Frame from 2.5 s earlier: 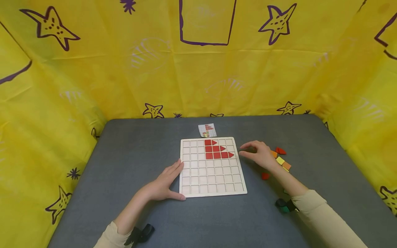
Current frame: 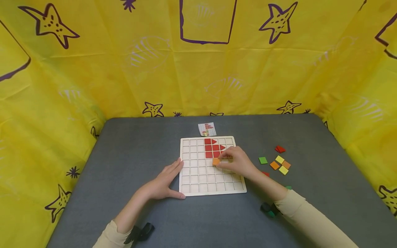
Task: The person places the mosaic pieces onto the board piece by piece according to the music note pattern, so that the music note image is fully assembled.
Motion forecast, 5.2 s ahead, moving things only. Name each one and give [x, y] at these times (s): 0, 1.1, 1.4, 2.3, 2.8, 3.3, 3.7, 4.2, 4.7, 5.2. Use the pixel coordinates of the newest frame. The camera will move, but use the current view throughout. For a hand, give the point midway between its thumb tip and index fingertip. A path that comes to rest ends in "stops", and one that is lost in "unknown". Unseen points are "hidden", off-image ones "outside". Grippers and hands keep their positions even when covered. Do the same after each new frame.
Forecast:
light green square tile: [263, 161] [263, 161] [263, 161] [253, 158] [224, 164] [212, 169] stops
orange square tile: [275, 165] [275, 165] [275, 165] [275, 165] [275, 165] [275, 165] [275, 165] [275, 165] [274, 164] [264, 162]
right hand: [216, 164] [234, 160] [258, 160] [255, 161] [225, 166] [213, 172] [214, 170] [252, 163] [276, 168] [265, 165]

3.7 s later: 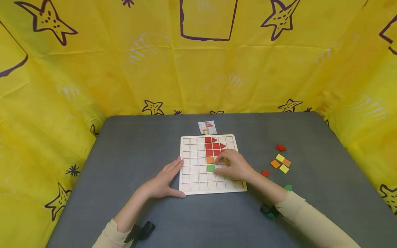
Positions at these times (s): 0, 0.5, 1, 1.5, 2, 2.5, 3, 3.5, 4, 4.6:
orange square tile: [275, 164] [275, 164] [275, 163] [265, 161] [230, 166] [213, 176] stops
right hand: [214, 169] [253, 162] [277, 167] [266, 164] [231, 169] [213, 179] [211, 179] [239, 172] [263, 175] [259, 174]

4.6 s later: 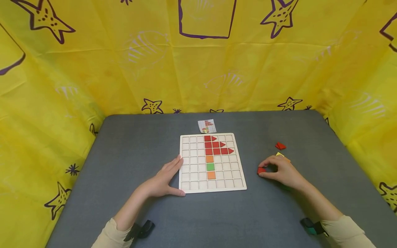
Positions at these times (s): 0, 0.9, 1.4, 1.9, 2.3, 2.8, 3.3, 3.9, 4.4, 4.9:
red quarter-circle tile: [261, 170] [218, 181] [212, 184] stops
yellow square tile: [280, 155] [280, 155] [280, 155] [280, 155] [280, 155] [279, 156] [278, 156] [243, 156] [211, 168] [202, 176]
right hand: [259, 173] [214, 184] [209, 186] [210, 185] [235, 169] [279, 158] [280, 158] [244, 158] [211, 172] [203, 177]

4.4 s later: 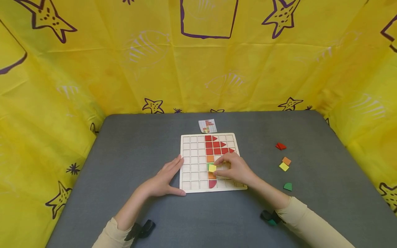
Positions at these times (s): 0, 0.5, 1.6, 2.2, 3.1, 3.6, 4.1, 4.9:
yellow square tile: [212, 168] [203, 175] stops
yellow square tile: [284, 167] [284, 167] [284, 165] [282, 165] [226, 167] [206, 181] [204, 183] [204, 184]
right hand: [212, 171] [203, 177] [281, 166] [285, 170] [225, 170] [206, 185] [203, 186] [275, 159]

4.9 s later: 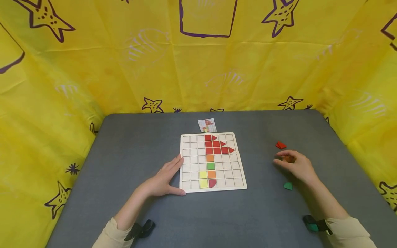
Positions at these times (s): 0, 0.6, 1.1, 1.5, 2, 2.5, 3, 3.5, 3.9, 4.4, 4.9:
orange square tile: [287, 158] [284, 158] [249, 157] [217, 167] [197, 176] stops
dark green quarter-circle tile: [288, 186] [288, 186] [288, 186] [288, 186] [288, 186] [288, 186] [288, 185] [288, 184] [280, 179] [266, 171] [258, 169]
right hand: [275, 159] [285, 161] [250, 159] [216, 170] [196, 178] [201, 174] [246, 173] [285, 185] [279, 181] [264, 175] [260, 171]

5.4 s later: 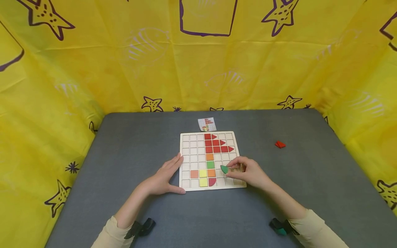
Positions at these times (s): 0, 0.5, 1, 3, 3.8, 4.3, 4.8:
dark green quarter-circle tile: [225, 169] [196, 183] stops
red triangle tile: [282, 145] [282, 145] [282, 145] [282, 144] [279, 143] [259, 145] [231, 154]
right hand: [225, 173] [197, 185] [194, 185] [281, 146] [277, 145] [258, 147] [228, 157]

